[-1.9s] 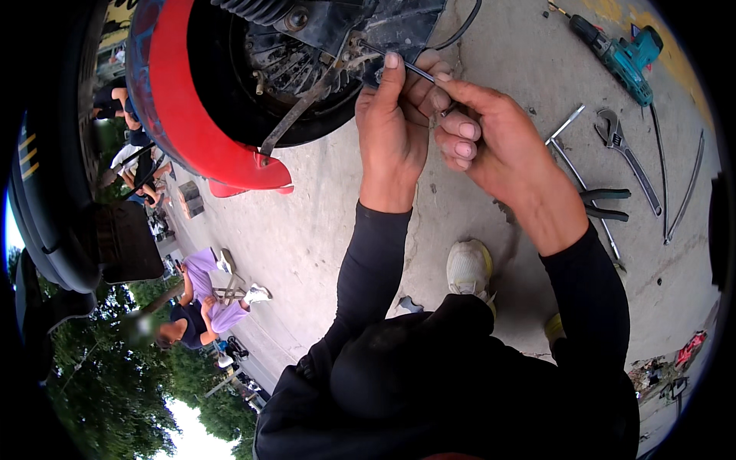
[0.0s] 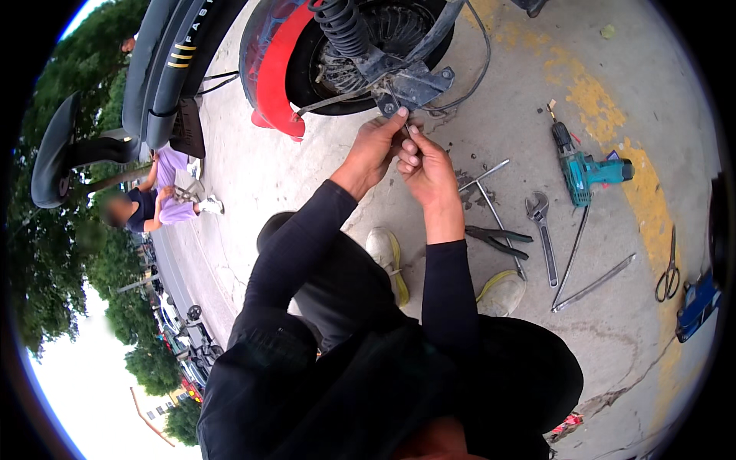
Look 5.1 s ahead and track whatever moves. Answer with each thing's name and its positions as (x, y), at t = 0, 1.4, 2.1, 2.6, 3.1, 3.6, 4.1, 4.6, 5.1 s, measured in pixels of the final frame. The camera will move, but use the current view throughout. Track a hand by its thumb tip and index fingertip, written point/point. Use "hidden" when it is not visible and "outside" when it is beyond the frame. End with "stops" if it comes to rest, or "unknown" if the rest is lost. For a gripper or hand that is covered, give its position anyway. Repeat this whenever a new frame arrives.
small T-handle socket wrench: (406, 127) (415, 107) (414, 110) (412, 110) (413, 111) (423, 106) (426, 102) (426, 103) (422, 108)
left hand: (404, 112)/(415, 131) (379, 100)/(387, 106) (359, 95)/(366, 96) (337, 91)/(361, 98) (346, 93)/(368, 96) (354, 87)/(408, 87) (362, 82)/(411, 76) (369, 82)/(414, 79) (371, 82)/(419, 79)
right hand: (416, 124)/(408, 132) (426, 126)/(429, 118) (420, 126)/(426, 122) (422, 125)/(429, 121) (420, 123)/(420, 129) (431, 118)/(433, 125) (433, 114)/(436, 123) (430, 116)/(441, 120) (435, 116)/(421, 125)

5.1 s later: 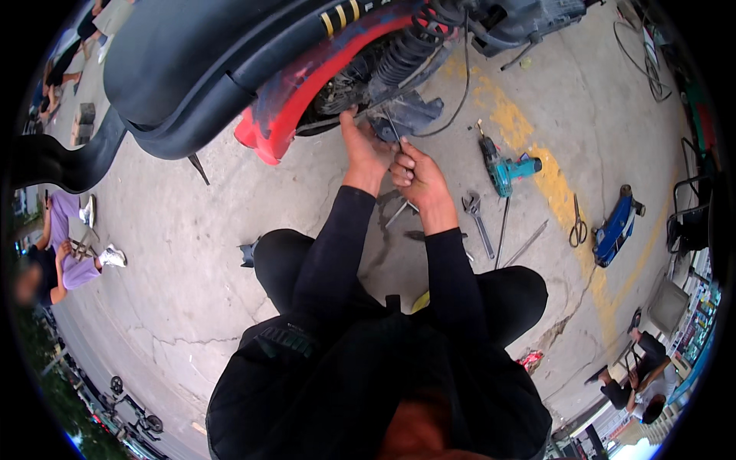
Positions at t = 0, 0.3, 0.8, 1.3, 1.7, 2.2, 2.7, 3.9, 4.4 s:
small T-handle socket wrench: (394, 131) (397, 140) (400, 140) (401, 133) (400, 138) (405, 128) (397, 136) (402, 140) (386, 157)
left hand: (349, 105)/(386, 105) (345, 104)/(379, 100) (346, 106)/(380, 103) (346, 105)/(379, 103) (348, 105)/(378, 102) (348, 107)/(374, 102) (348, 107)/(378, 105) (369, 126)/(369, 133) (328, 133)/(348, 132)
right hand: (407, 138)/(392, 147) (400, 165)/(427, 141) (414, 143)/(408, 140) (407, 152)/(403, 159) (401, 165)/(422, 143) (421, 144)/(420, 141) (408, 151)/(402, 153) (416, 157)/(409, 162) (405, 169)/(407, 170)

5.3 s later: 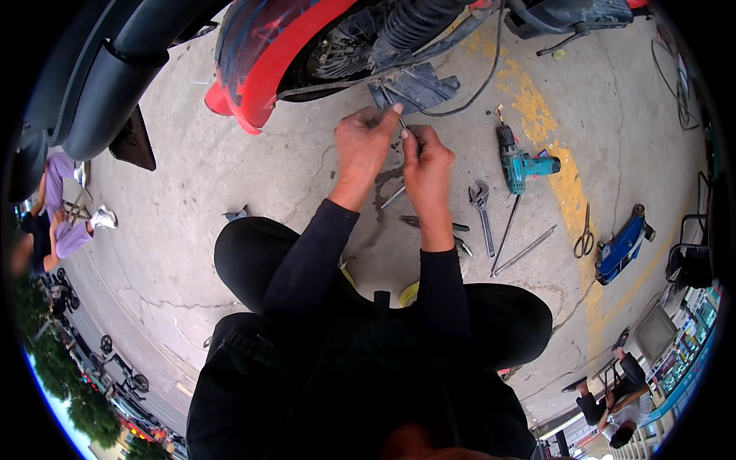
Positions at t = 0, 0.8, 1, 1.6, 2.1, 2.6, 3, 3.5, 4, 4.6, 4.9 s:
small T-handle socket wrench: (401, 122) (401, 122) (406, 122) (406, 121) (412, 129) (449, 128) (450, 118) (409, 122) (414, 125) (414, 125) (412, 114)
left hand: (394, 107)/(390, 127) (406, 112)/(396, 134) (408, 114)/(401, 133) (400, 108)/(396, 130) (408, 111)/(405, 125) (412, 96)/(422, 106) (409, 75)/(422, 84) (357, 57)/(374, 59) (367, 65)/(388, 70) (378, 86)/(383, 91) (353, 73)/(353, 85)
right hand: (401, 135)/(398, 141) (411, 142)/(402, 146) (416, 139)/(402, 136) (409, 143)/(416, 132) (419, 145)/(413, 142) (474, 148)/(456, 144) (465, 140)/(445, 130) (433, 150)/(426, 140) (438, 162)/(437, 154) (433, 149)/(419, 151) (427, 135)/(417, 139)

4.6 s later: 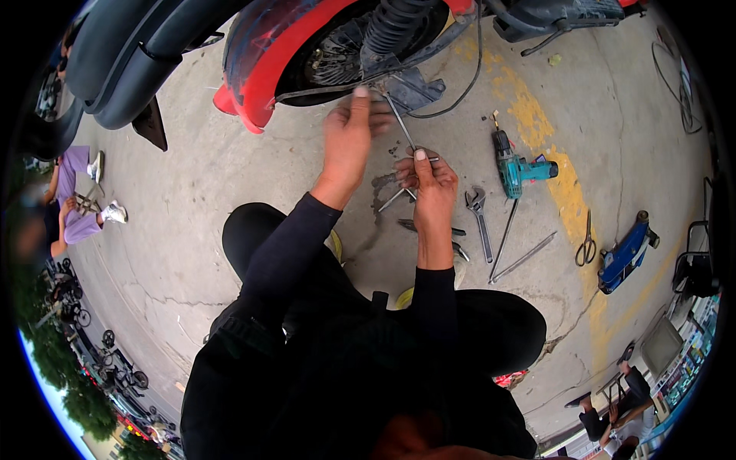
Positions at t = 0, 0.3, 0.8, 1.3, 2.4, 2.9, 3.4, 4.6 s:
small T-handle socket wrench: (403, 127) (403, 118) (397, 116) (395, 115) (399, 115) (397, 115) stops
left hand: (366, 89)/(373, 96) (345, 79)/(348, 91) (370, 96)/(361, 92) (371, 104)/(356, 88) (344, 78)/(353, 80) (357, 81)/(358, 81) (353, 78)/(354, 80) (347, 80)/(359, 77)
right hand: (421, 149)/(409, 152) (417, 137)/(408, 142) (412, 134)/(402, 140) (405, 136)/(399, 140) (409, 138)/(407, 139) (409, 141)/(409, 139) (402, 138)/(403, 137) (400, 133)/(401, 135)

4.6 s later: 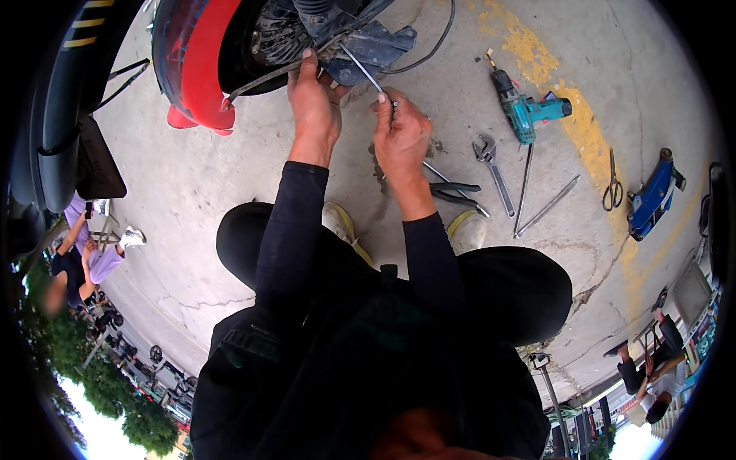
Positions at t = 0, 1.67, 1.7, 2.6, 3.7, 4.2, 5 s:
small T-handle socket wrench: (367, 75) (381, 76) (379, 76) (386, 88) (362, 76) (368, 73) (357, 86)
left hand: (307, 52)/(321, 45) (383, 70)/(397, 83) (383, 70)/(397, 84) (388, 73)/(398, 87) (333, 59)/(323, 56) (331, 57)/(326, 56) (316, 60)/(318, 68)
right hand: (380, 95)/(383, 96) (397, 107)/(397, 104) (398, 108)/(397, 104) (406, 97)/(391, 109) (382, 94)/(378, 108) (387, 92)/(395, 95) (371, 109)/(374, 115)

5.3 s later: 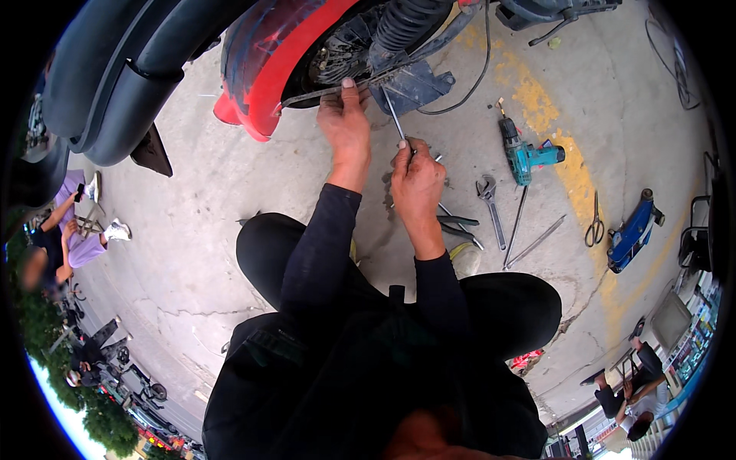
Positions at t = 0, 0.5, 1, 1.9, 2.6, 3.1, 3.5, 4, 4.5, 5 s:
left hand: (347, 79)/(352, 84) (347, 81)/(353, 84) (354, 82)/(355, 86) (364, 82)/(360, 90) (378, 88)/(370, 86) (380, 93)/(369, 92) (381, 91)/(366, 82) (349, 74)/(368, 74) (356, 79)/(372, 84) (352, 80)/(366, 82)
right hand: (403, 145)/(405, 146) (418, 141)/(420, 139) (412, 140)/(412, 142) (404, 138)/(394, 149) (404, 138)/(406, 144) (410, 138)/(400, 147) (405, 132)/(397, 139) (400, 136)/(393, 146) (410, 135)/(412, 139) (397, 141)/(402, 146)

